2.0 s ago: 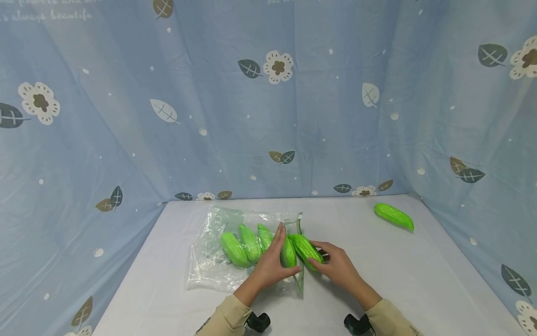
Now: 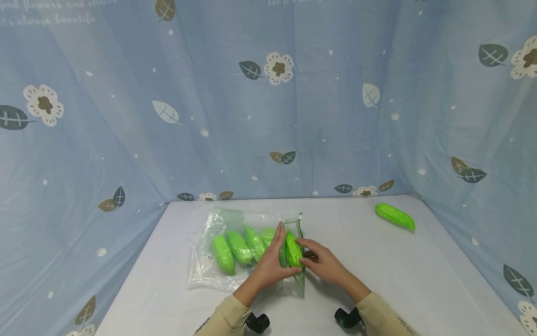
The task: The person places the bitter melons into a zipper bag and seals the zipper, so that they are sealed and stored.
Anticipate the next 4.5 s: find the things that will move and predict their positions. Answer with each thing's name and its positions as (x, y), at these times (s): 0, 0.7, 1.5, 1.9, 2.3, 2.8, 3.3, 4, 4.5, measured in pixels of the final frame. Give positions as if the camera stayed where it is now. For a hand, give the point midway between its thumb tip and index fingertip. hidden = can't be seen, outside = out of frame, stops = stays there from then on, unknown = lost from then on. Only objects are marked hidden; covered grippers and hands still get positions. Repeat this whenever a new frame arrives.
right hand: (295, 252) (287, 253) (291, 252) (302, 251) (316, 250) (333, 248) (349, 242) (368, 232) (379, 225)

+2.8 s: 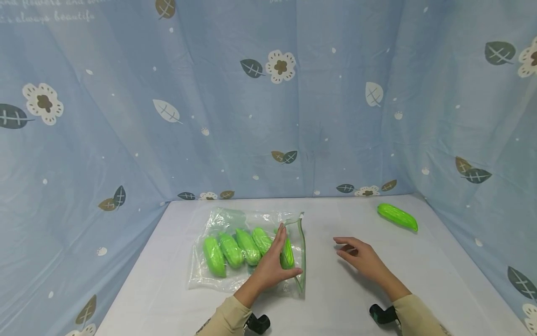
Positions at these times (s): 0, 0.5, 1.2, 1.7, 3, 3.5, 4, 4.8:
green bitter melon: (398, 217) (398, 217) (398, 217) (398, 217) (395, 215) (396, 216) (394, 220) (382, 226)
right hand: (335, 249) (351, 243) (370, 232) (381, 225) (400, 218) (399, 221) (395, 225) (383, 231)

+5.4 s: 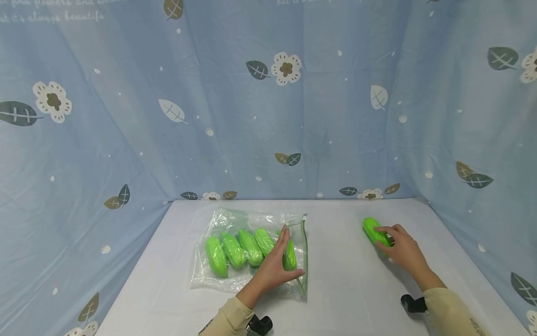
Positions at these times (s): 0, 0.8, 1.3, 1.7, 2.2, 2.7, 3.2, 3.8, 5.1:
green bitter melon: (377, 234) (364, 242) (354, 247) (349, 250) (341, 255) (335, 258) (333, 259) (333, 258) (322, 258)
right hand: (377, 239) (364, 245) (355, 249) (350, 252) (342, 257) (335, 260) (333, 261) (334, 261) (323, 260)

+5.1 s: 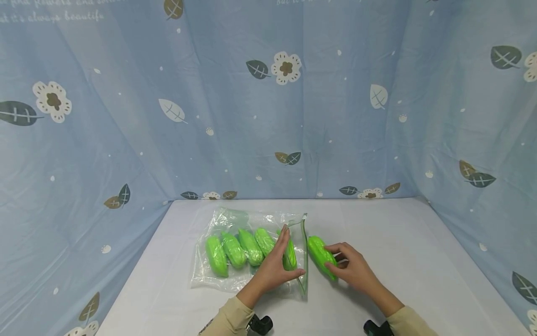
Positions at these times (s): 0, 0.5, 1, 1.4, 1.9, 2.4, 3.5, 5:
green bitter melon: (322, 258) (318, 257) (312, 256) (308, 254) (306, 254) (305, 254) (300, 253) (294, 253)
right hand: (323, 259) (318, 259) (312, 257) (308, 256) (306, 255) (307, 254) (302, 254) (295, 256)

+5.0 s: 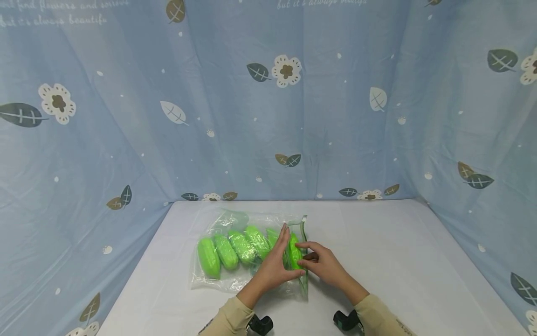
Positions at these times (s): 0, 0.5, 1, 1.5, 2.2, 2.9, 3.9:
right hand: (295, 256) (294, 256) (294, 256) (295, 256) (300, 253) (306, 247) (308, 228)

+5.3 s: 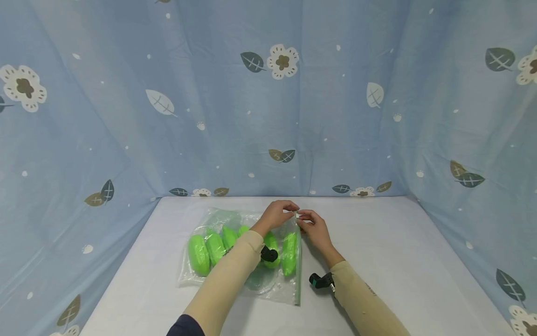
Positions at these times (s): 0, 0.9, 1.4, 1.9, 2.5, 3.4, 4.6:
right hand: (297, 218) (295, 222) (295, 227) (294, 227) (294, 234) (295, 249) (295, 277)

